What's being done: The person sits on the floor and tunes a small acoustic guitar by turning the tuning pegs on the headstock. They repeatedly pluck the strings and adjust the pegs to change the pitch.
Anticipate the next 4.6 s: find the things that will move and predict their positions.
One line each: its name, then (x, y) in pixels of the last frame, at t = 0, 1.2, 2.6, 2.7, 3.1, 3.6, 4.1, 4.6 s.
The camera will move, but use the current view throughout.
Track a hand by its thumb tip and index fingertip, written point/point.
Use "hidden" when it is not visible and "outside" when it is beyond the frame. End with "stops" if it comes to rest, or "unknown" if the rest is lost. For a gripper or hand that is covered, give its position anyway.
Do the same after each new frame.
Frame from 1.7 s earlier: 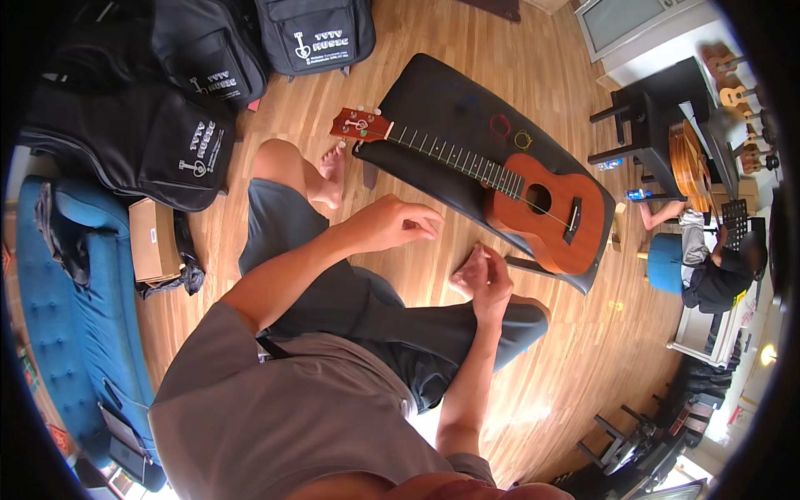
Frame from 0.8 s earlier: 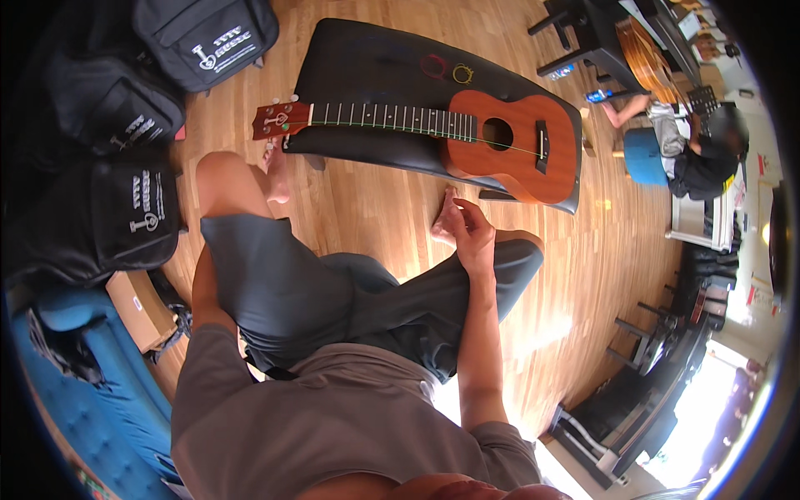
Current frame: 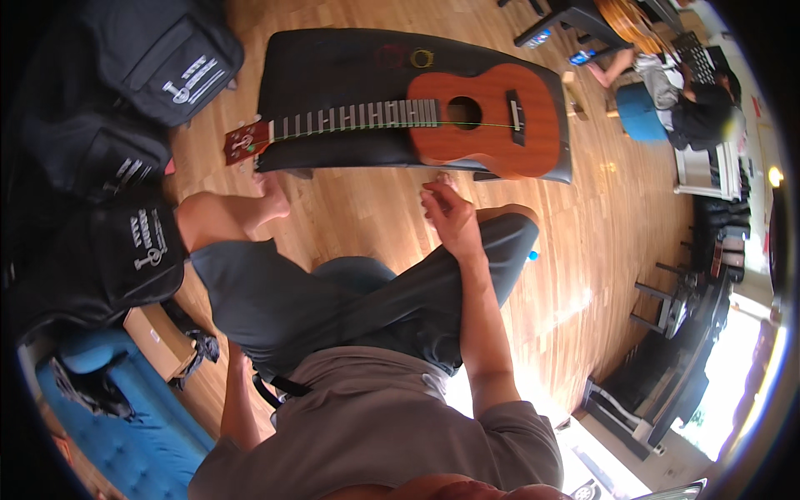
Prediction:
left hand: (230, 318)/(241, 314) (361, 206)/(360, 203) (206, 116)/(190, 117) (221, 81)/(221, 86) (324, 91)/(319, 79) (315, 96)/(315, 89) (230, 62)/(232, 61) (329, 167)/(358, 164)
right hand: (424, 197)/(426, 188) (412, 187)/(417, 186) (421, 194)/(421, 191) (422, 195)/(423, 192) (426, 196)/(428, 194) (420, 193)/(422, 190) (414, 197)/(416, 191) (373, 239)/(367, 236)

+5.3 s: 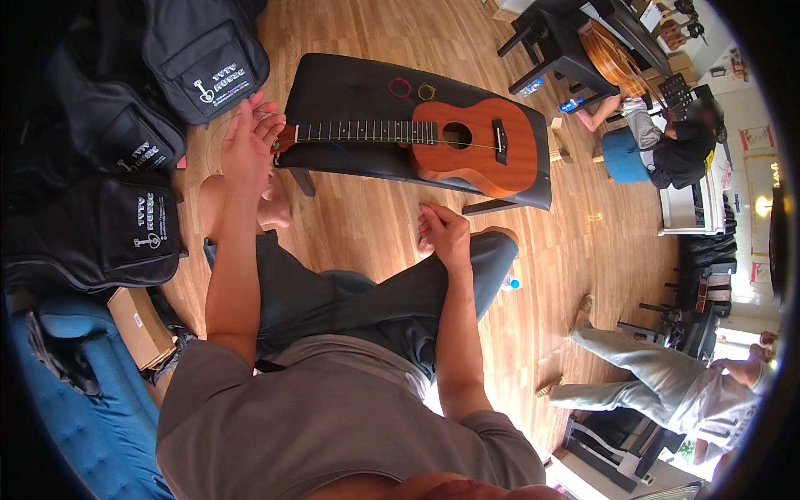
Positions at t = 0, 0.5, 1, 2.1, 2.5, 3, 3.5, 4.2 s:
thin blue ukulele string: hidden hidden hidden (410, 119) (399, 113) (389, 110) (372, 131) hidden
left hand: (240, 107)/(261, 95) (231, 121)/(251, 103) (224, 127)/(230, 113) (261, 134)/(264, 125) (255, 133)/(258, 124) (244, 133)/(249, 124) (231, 155)/(241, 149) (228, 140)/(235, 134)
right hand: (426, 209)/(421, 208) (486, 209)/(489, 205) (471, 206)/(474, 205) (521, 149)/(522, 148) (516, 142)/(516, 141) (508, 139)/(509, 136) (501, 142)/(503, 137) (508, 141)/(507, 134)

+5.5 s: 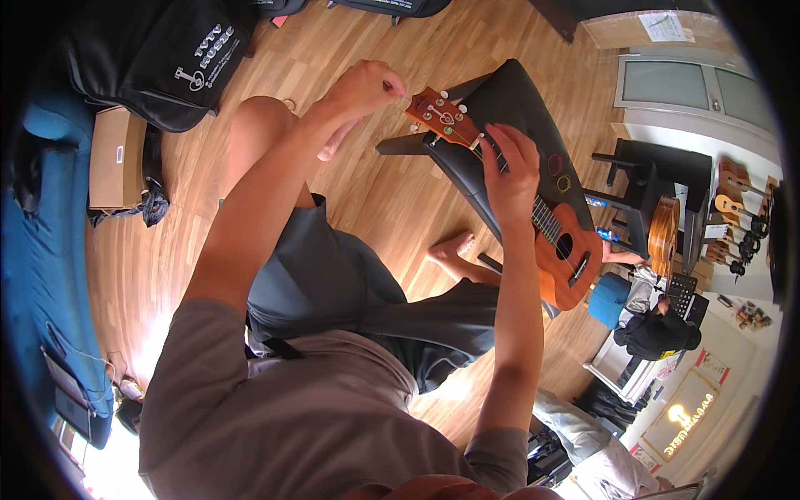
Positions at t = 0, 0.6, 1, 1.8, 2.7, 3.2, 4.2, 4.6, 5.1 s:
left hand: (392, 93)/(400, 92) (395, 84)/(403, 78) (404, 82)/(410, 72) (419, 107)/(424, 92) (415, 118)/(425, 109) (414, 118)/(425, 109) (423, 125)/(433, 113) (427, 123)/(434, 113) (431, 117)/(430, 114)
right hand: (484, 142)/(491, 129) (419, 91)/(421, 80) (409, 79)/(413, 76) (439, 104)/(441, 98) (434, 123)/(438, 115) (429, 121)/(436, 113) (431, 123)/(438, 113) stops

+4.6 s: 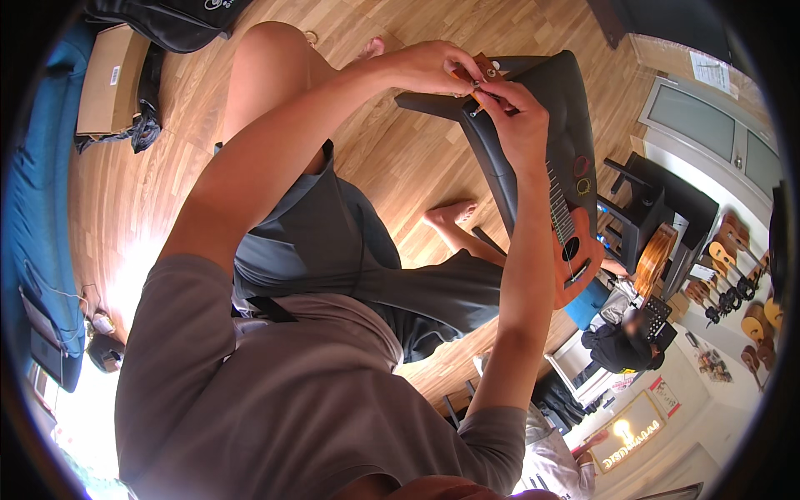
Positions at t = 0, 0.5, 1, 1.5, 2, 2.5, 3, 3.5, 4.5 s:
left hand: (471, 90)/(478, 81) (478, 85)/(475, 81) (477, 82)/(474, 77) (481, 79)/(480, 74) (477, 72)/(475, 67) (477, 71)/(474, 66) (477, 72)/(472, 66) (476, 71)/(472, 66) (473, 81)/(471, 75)
right hand: (478, 96)/(484, 82) (477, 95)/(489, 86) (481, 91)/(487, 83) (483, 91)/(487, 83) (478, 95)/(486, 90) (475, 94)/(483, 89) (475, 94)/(482, 91) (475, 94)/(483, 91) (480, 76)/(487, 74)

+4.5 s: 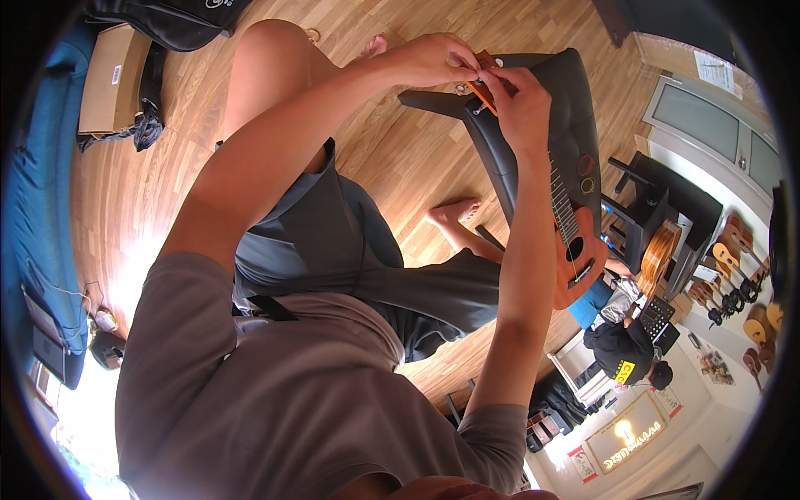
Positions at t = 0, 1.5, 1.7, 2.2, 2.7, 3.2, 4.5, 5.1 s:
small reddish-brown ukulele: (566, 221) (569, 223) (568, 223) (568, 222) (573, 223) (550, 203) (575, 224) (567, 223)
right hand: (483, 74)/(490, 72) (490, 89)/(491, 85) (487, 91)/(488, 87) (484, 93)/(483, 89) (474, 83)/(474, 78) (486, 64)/(486, 63) (495, 97)/(497, 94) (481, 102)/(487, 101)

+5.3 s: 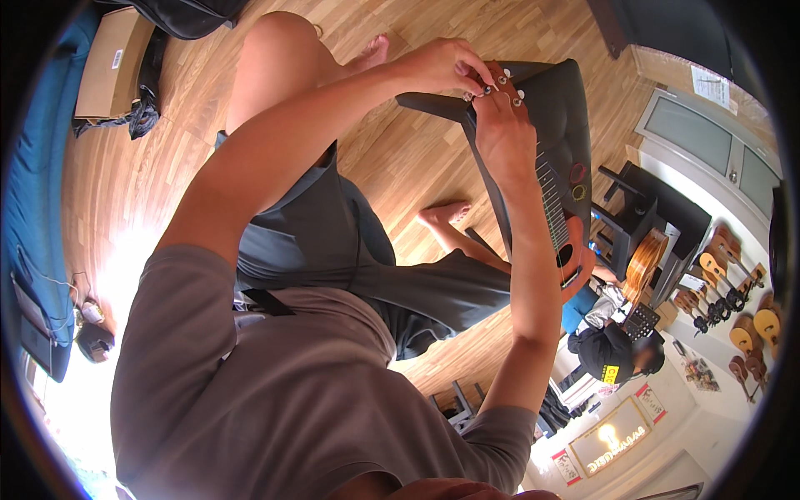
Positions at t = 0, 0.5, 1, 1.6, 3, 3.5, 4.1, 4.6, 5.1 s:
small reddish-brown ukulele: (558, 227) (562, 230) (561, 232) (560, 232) (538, 238) (569, 236) stops
left hand: (480, 93)/(487, 85) (473, 86)/(481, 80) (475, 86)/(484, 80) (480, 92)/(489, 84) (485, 83)/(483, 77) (494, 81)/(492, 72) (497, 85)/(499, 81) (500, 80)/(502, 74) (499, 82)/(499, 69)
right hand: (479, 103)/(482, 100) (471, 117)/(476, 107) (487, 121)/(489, 100) (481, 103)/(479, 100) (483, 72)/(481, 75) (495, 67)/(493, 68) (510, 89)/(507, 84) (504, 109)/(501, 105) (488, 96)/(490, 97)

